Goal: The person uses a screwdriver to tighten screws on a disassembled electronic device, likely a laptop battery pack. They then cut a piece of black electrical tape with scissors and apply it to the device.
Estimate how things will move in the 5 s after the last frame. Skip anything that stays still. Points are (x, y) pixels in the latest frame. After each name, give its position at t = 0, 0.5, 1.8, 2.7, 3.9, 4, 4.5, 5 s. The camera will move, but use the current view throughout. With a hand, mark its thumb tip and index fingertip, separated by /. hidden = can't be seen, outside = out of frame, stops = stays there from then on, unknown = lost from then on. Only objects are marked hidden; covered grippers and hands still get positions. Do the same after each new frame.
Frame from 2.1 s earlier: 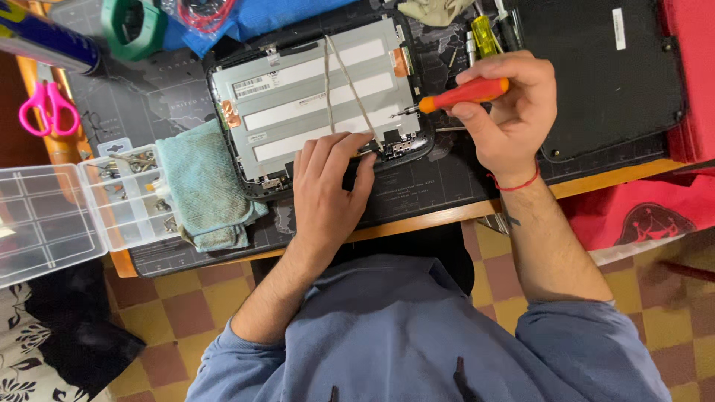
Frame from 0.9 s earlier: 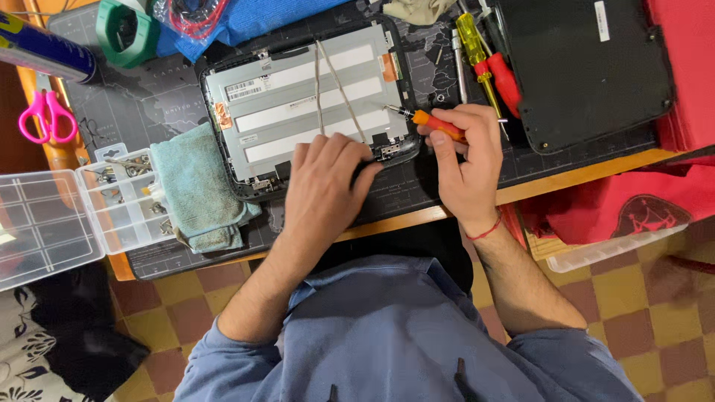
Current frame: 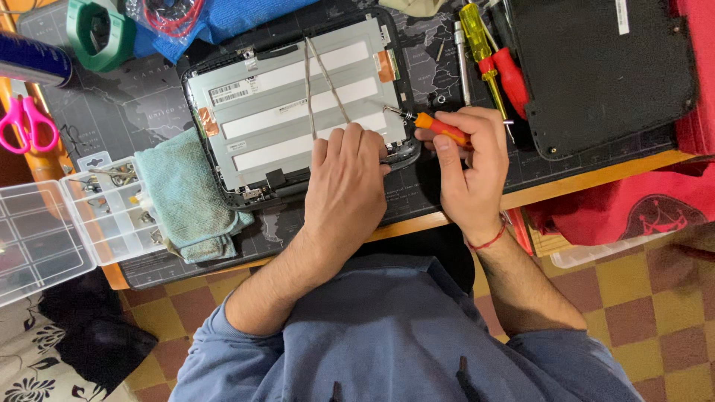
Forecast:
left hand: (386, 173)/(376, 158) (382, 168)/(379, 170) (386, 196)/(391, 169) (382, 178)/(383, 158) (365, 168)/(381, 158) (368, 168)/(378, 160) (359, 170)/(382, 162) (373, 171)/(371, 159)

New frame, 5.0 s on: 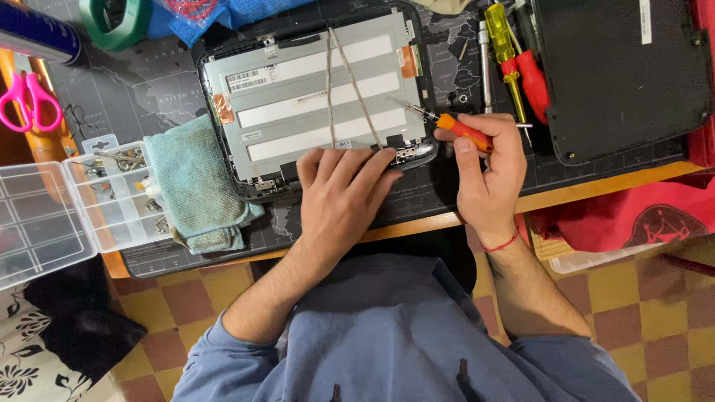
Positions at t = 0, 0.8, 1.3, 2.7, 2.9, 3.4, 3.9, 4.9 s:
left hand: (392, 168)/(392, 155) (405, 157)/(401, 148) (408, 164)/(399, 150) (388, 168)/(376, 163) (396, 170)/(383, 162) (399, 165)/(383, 145) (396, 154)/(378, 150) (392, 163)/(395, 157)

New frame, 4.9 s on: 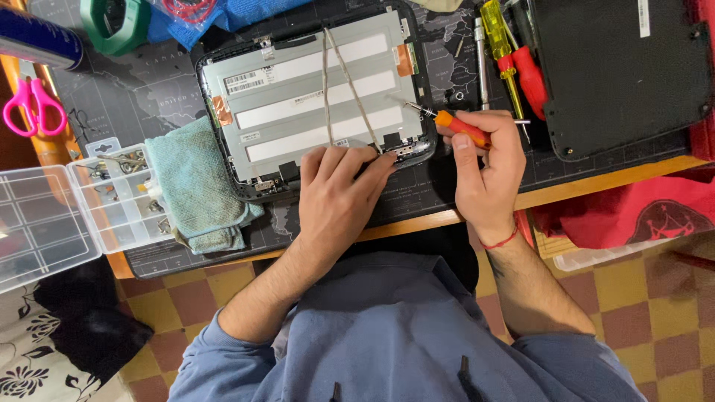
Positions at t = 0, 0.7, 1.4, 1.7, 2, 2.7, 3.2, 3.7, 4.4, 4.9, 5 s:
red and orange screwdriver: (450, 123) (449, 123) (446, 138) (442, 152) (445, 161) (449, 159) (454, 150) (442, 151) (437, 150) stops
left hand: (389, 162)/(392, 156) (384, 162)/(384, 159) (376, 162)/(382, 167) (379, 163)/(384, 165) (385, 162)/(384, 146) (390, 155)/(388, 156) (390, 162)/(383, 147) (384, 169)/(382, 168) stops
right hand: (466, 131)/(463, 118) (465, 131)/(463, 120) (447, 144)/(453, 124) (441, 161)/(447, 142) (441, 173)/(446, 154) (455, 171)/(455, 147) (462, 163)/(469, 121) (446, 162)/(453, 113) (438, 161)/(444, 114) stops

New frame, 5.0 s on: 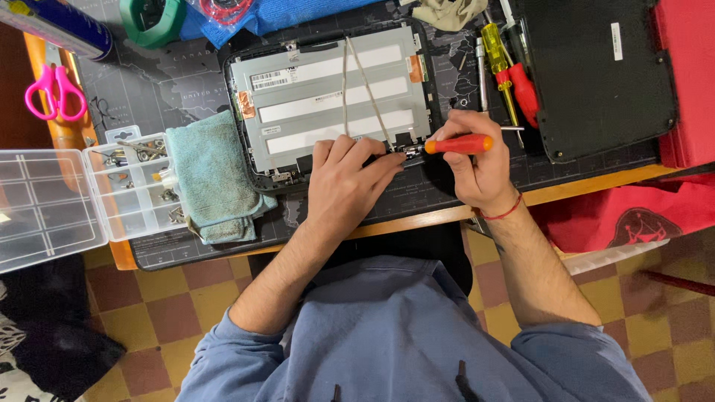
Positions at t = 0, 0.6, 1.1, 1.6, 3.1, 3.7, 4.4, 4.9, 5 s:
red and orange screwdriver: (448, 145) (448, 142) (426, 130) (424, 147) (424, 148) (436, 129) (459, 123) (443, 125) (443, 126)
right hand: (452, 154)/(456, 115) (451, 150)/(454, 110) (412, 136)/(424, 89) (420, 147)/(422, 113) (413, 147)/(419, 116) (431, 132)/(460, 85) (451, 126)/(473, 86) (426, 127)/(445, 92) (428, 126)/(446, 94)

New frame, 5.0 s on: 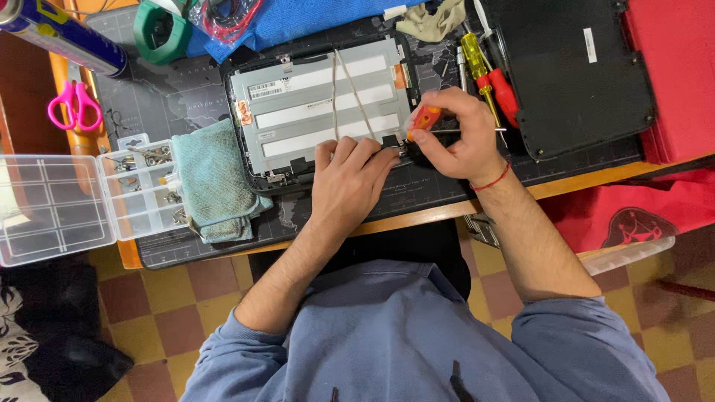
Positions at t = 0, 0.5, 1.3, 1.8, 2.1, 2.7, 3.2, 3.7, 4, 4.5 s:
red and orange screwdriver: (420, 124) (441, 107) (451, 124) (441, 116) (456, 123) (458, 110) (439, 101) stops
left hand: (394, 155)/(392, 153) (347, 154)/(353, 147) (346, 166)/(345, 164) (345, 163)/(344, 162) (347, 164)/(347, 163) (349, 165)/(348, 162) (348, 162)/(349, 160) (376, 169)/(372, 169) (370, 166)/(373, 168) (319, 175)/(313, 180)
right hand: (409, 127)/(423, 96) (434, 114)/(465, 96) (448, 158)/(448, 135) (443, 133)/(441, 116) (455, 139)/(457, 129) (467, 141)/(465, 113) (435, 130)/(448, 124) (401, 166)/(398, 160) (380, 170)/(379, 168) (353, 167)/(353, 168)

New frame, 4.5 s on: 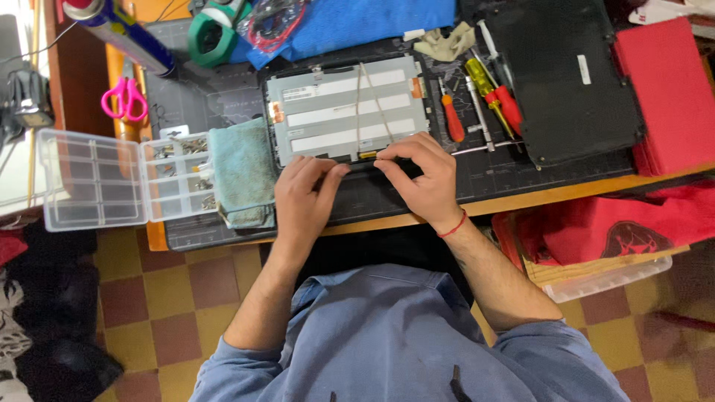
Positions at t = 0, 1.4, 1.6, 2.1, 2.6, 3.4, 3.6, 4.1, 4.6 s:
left hand: (345, 163)/(338, 168) (193, 189)/(192, 185) (197, 190)/(196, 186) (194, 189)/(194, 187) (192, 189)/(193, 185) (200, 205)/(208, 188) (206, 202)/(218, 183) (292, 168)/(313, 159) (304, 155)/(318, 145)
right hand: (377, 154)/(378, 154) (145, 151)/(148, 155) (145, 151)/(150, 157) (142, 150)/(147, 156) (141, 143)/(133, 146) (242, 195)/(243, 197) (286, 198)/(285, 198) (458, 136)/(426, 139) (441, 147)/(418, 143)

